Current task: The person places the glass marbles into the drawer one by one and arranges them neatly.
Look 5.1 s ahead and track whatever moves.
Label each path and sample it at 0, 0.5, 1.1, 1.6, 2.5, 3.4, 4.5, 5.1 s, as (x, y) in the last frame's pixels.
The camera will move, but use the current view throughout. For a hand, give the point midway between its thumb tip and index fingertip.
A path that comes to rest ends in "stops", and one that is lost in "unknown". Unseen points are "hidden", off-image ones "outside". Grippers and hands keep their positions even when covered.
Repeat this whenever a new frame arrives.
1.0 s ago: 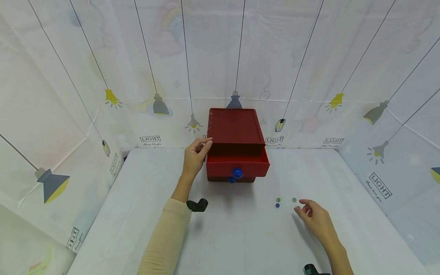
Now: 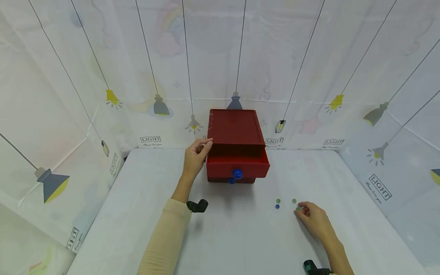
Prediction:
green glass marble: (298, 209) (299, 209) (298, 208) (297, 207) (297, 203) (295, 197) (287, 184) (277, 170)
right hand: (301, 208) (301, 209) (302, 208) (300, 205) (299, 202) (298, 197) (291, 185) (281, 170)

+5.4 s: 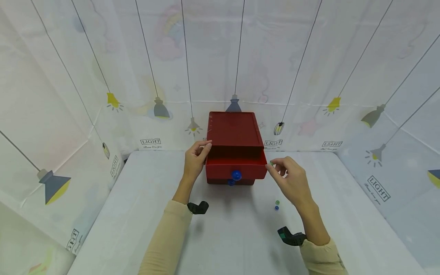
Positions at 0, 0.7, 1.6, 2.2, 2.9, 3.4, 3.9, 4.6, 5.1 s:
green glass marble: (269, 164) (263, 157) hidden hidden hidden hidden hidden hidden hidden
right hand: (273, 165) (266, 157) (270, 155) (278, 157) (285, 164) (288, 171) (289, 177) (292, 184) (296, 189)

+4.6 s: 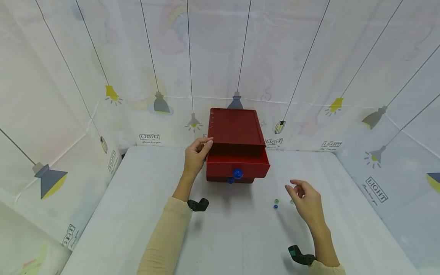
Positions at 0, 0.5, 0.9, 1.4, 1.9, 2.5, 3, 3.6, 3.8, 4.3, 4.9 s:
pale green glass marble: (291, 202) (291, 202) (291, 202) (292, 201) (293, 201) (293, 201) (295, 198) (297, 192) (297, 190) (298, 186) (297, 181)
right hand: (292, 183) (296, 189) (298, 193) (298, 197) (295, 201) (296, 200) (298, 198) (299, 191) (300, 190) (301, 187) (300, 183)

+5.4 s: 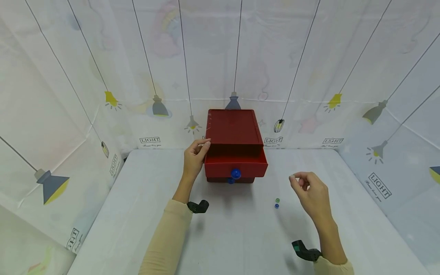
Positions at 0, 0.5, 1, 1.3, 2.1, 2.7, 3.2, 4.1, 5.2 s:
pale green glass marble: (292, 176) (286, 170) (279, 163) (272, 157) (256, 152) hidden hidden hidden hidden
right hand: (297, 178) (291, 172) (283, 165) (276, 159) (260, 153) (258, 152) (262, 150) (282, 155) (285, 173)

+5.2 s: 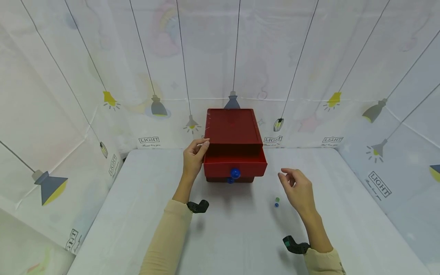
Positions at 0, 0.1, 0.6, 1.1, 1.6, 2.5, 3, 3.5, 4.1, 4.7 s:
green glass marble: (277, 199) (277, 199) (277, 199) (277, 199) (277, 199) (277, 200) (278, 197) (279, 190) (281, 185) (282, 183)
right hand: (285, 172) (285, 173) (285, 179) (283, 186) (282, 191) (281, 198) (282, 196) (284, 190) (286, 186) (288, 183)

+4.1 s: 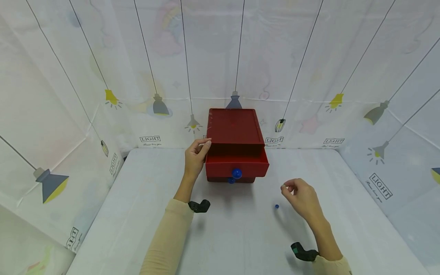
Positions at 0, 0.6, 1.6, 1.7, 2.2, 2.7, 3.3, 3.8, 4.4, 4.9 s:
green glass marble: (283, 186) (284, 183) (278, 164) (276, 163) (264, 154) hidden hidden hidden hidden hidden
right hand: (288, 186) (289, 184) (283, 165) (281, 163) (268, 156) (263, 155) (266, 152) (274, 152) (280, 155) (284, 161)

